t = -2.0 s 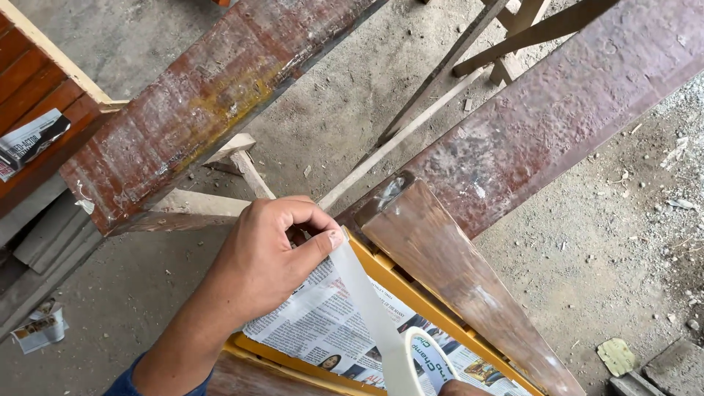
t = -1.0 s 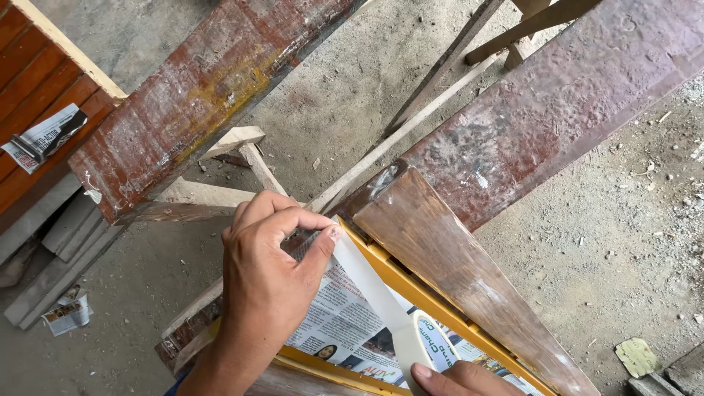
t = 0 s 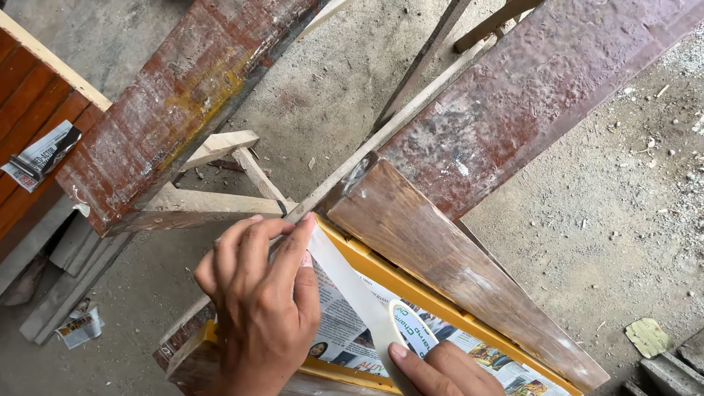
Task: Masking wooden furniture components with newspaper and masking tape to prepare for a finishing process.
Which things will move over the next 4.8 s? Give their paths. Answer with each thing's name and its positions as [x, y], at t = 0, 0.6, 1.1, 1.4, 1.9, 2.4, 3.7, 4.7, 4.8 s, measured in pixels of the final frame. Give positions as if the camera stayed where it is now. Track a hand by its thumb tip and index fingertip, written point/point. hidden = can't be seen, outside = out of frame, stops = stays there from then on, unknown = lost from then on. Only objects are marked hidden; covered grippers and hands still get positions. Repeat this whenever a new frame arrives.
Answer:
roll of white masking tape: [405, 337] [416, 331] [418, 306] [421, 286] [423, 281] [419, 280] [426, 294] hidden hidden
left hand: [307, 260]/[308, 216] [310, 249]/[299, 207] [305, 213]/[296, 192] [309, 201]/[299, 181] [342, 242]/[282, 194] [353, 271]/[325, 241] [349, 260]/[330, 231] [347, 231]/[341, 196] [346, 228]/[340, 199]
right hand: [398, 365]/[399, 335] [401, 364]/[395, 314] [408, 333]/[380, 277] [410, 311]/[384, 258] [399, 311]/[380, 255] [395, 308]/[378, 252] [425, 310]/[437, 277] [428, 292]/[406, 249] [427, 289]/[408, 250]

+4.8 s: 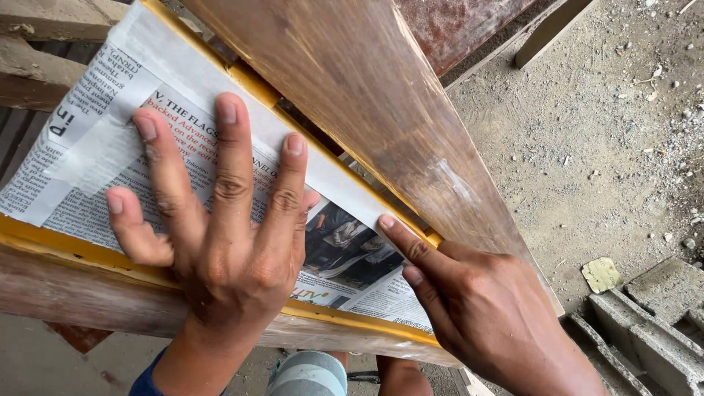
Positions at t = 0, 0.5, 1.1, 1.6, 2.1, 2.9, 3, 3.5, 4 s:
roll of white masking tape: hidden [432, 248] [473, 273] [470, 255] [463, 250] [493, 257] [490, 255] [495, 257] [495, 284]
left hand: [296, 184]/[291, 137] [370, 187]/[270, 128] [380, 174]/[251, 99] [423, 184]/[255, 83] [432, 207]/[313, 127] [456, 207]/[346, 134] [457, 206]/[347, 134] [468, 211]/[354, 139] [472, 238]/[397, 183]
right hand: [409, 279]/[389, 223] [396, 289]/[379, 213] [447, 323]/[437, 249] [462, 280]/[431, 225] [460, 290]/[429, 220] [473, 289]/[458, 232] [474, 287]/[455, 232] [476, 281]/[462, 229] [501, 347]/[485, 279]

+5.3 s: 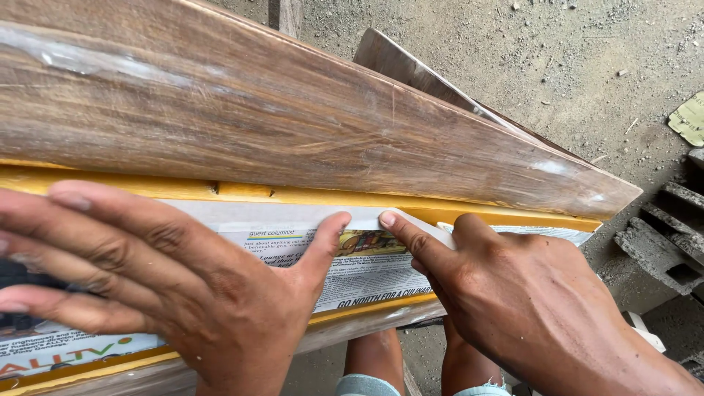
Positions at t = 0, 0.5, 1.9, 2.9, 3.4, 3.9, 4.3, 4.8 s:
roll of white masking tape: [445, 234] [454, 290] hidden [491, 307] [503, 289] [488, 257] [491, 254] [496, 260]
left hand: [334, 221]/[82, 190] [343, 213]/[165, 198] [416, 227]/[260, 217] [424, 248]/[284, 226] [420, 263]/[273, 241] [418, 263]/[273, 251] [412, 254]/[270, 243] [446, 263]/[327, 262]
right hand: [454, 292]/[398, 213] [471, 357]/[425, 296] [463, 272]/[432, 216] [470, 304]/[489, 309] [483, 304]/[472, 280] [476, 282]/[452, 244] [480, 291]/[451, 241] [487, 297]/[459, 248]

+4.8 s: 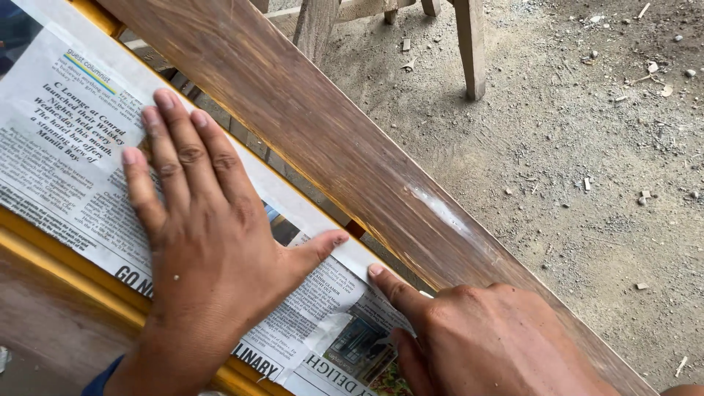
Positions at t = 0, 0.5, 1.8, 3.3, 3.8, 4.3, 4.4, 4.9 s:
roll of white masking tape: [427, 298] [442, 333] [496, 372] outside outside outside outside outside
left hand: [335, 227]/[189, 110] [369, 257]/[252, 155] [380, 268]/[256, 164] [449, 320]/[346, 243] [453, 325]/[349, 238] [448, 331]/[342, 239] [453, 332]/[344, 241] [523, 372]/[439, 287]
right hand: [408, 345]/[387, 281] [454, 361]/[475, 303] outside/[452, 340] outside outside/[513, 382] outside/[513, 381] outside/[512, 376] outside

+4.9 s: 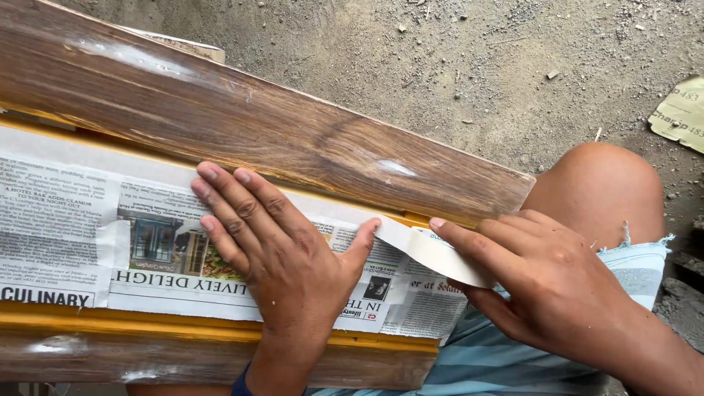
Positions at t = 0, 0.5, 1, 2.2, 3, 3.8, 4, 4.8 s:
roll of white masking tape: [453, 257] [489, 271] [484, 261] [483, 261] [483, 254] [529, 265] [538, 256] [525, 247]
left hand: [376, 215]/[231, 168] [375, 213]/[236, 165] [357, 205]/[230, 172] [385, 271]/[390, 232] [380, 268]/[396, 234] [421, 273]/[430, 236] stops
right hand: [463, 287]/[434, 217] [475, 310]/[446, 253] [477, 291]/[433, 237] [489, 289]/[448, 241] [492, 282]/[442, 230] [509, 299]/[485, 249] [512, 289]/[492, 248] [504, 280]/[482, 240]

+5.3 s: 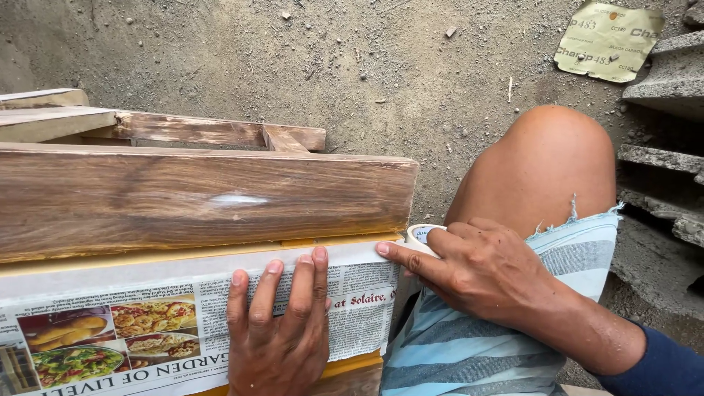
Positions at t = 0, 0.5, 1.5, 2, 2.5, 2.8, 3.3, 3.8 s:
left hand: [329, 298]/[319, 256] [322, 297]/[329, 256] [351, 309]/[360, 261] [360, 307]/[376, 267] [351, 305]/[373, 264] [355, 306]/[378, 266] [351, 306]/[379, 265] [351, 301]/[373, 259]
right hand: [413, 278]/[375, 244] [415, 280]/[378, 243] [410, 282]/[380, 244] [414, 275]/[382, 249] [415, 278]/[383, 249] [415, 276]/[382, 249] [414, 278]/[384, 249] [419, 274]/[402, 214]

